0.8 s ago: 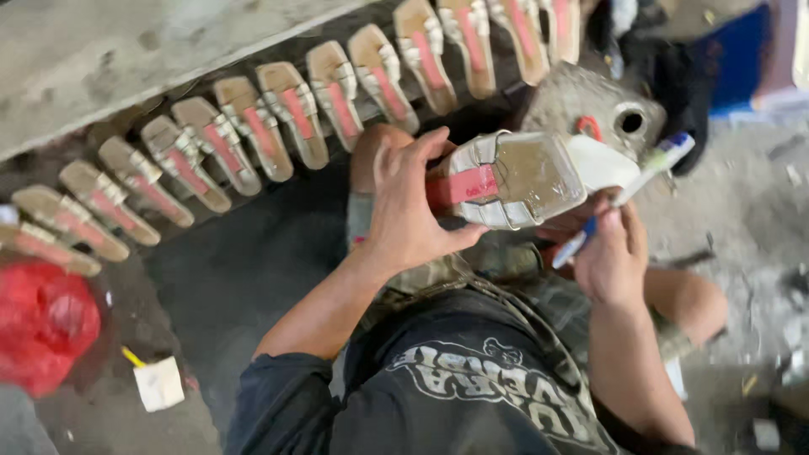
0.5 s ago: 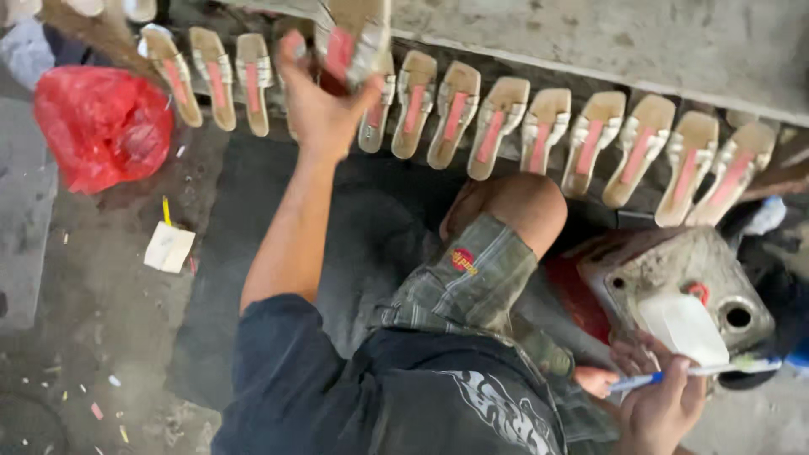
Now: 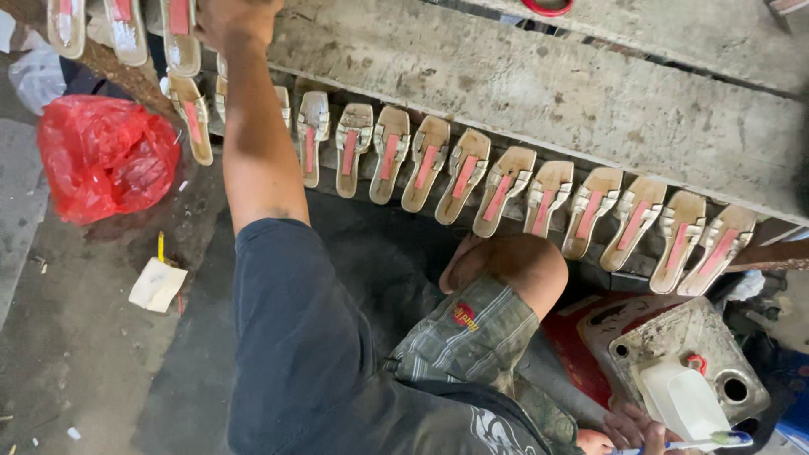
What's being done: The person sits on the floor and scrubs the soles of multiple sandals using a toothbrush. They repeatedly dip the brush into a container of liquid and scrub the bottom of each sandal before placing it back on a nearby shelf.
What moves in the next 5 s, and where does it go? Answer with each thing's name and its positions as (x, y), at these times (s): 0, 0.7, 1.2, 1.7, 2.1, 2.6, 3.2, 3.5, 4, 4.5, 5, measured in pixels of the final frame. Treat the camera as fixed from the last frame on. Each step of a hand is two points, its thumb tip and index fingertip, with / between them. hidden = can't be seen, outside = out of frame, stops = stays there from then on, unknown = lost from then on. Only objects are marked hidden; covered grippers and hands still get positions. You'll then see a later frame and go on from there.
white-strapped sandal with pink strip: (440, 92) (359, 46) (359, 46) (359, 46) (359, 46) hidden hidden hidden hidden hidden hidden
blue and white toothbrush: (683, 446) (635, 424) (623, 415) (640, 415) (634, 412) (621, 416) (619, 409) (612, 407) (641, 429) (694, 440) (699, 388)
tan sole with white rim: hidden outside outside (785, 167) (566, 198) hidden hidden hidden hidden hidden hidden
white-strapped sandal with black insole and pink strip: hidden outside outside outside outside outside outside outside outside (723, 420) (652, 395)
right hand: (664, 405)/(635, 394) (611, 406)/(616, 414) (594, 398)/(603, 413) (603, 398)/(611, 415) (600, 395)/(606, 410) (590, 400)/(595, 418) (590, 394)/(594, 406) (584, 394)/(589, 407) (614, 409)/(616, 422) (618, 423)/(648, 424) (702, 408)/(707, 400)

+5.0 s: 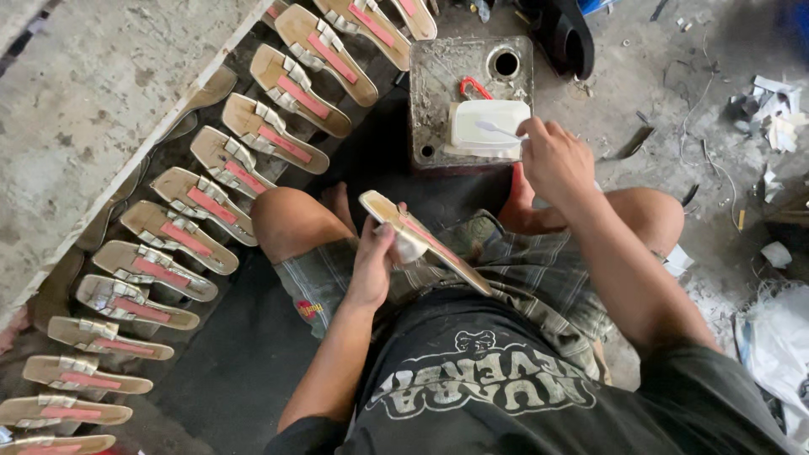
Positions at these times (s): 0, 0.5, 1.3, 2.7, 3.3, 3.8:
blue and white toothbrush: (508, 133) (518, 134) (453, 223) (470, 245) (478, 261) (485, 266)
white-strapped sandal with black insole and pink strip: (421, 241) (395, 216) (401, 208) (423, 257) (426, 269) (430, 299)
left hand: (390, 224)/(390, 200) (420, 255)/(362, 201) (441, 255)/(408, 232) (458, 304)/(422, 225) (458, 311)/(430, 219) (451, 321)/(443, 222)
right hand: (524, 144)/(523, 132) (541, 140)/(535, 134) (475, 235)/(471, 224) (492, 250)/(491, 244) (495, 257)/(496, 251) (503, 255)/(503, 251)

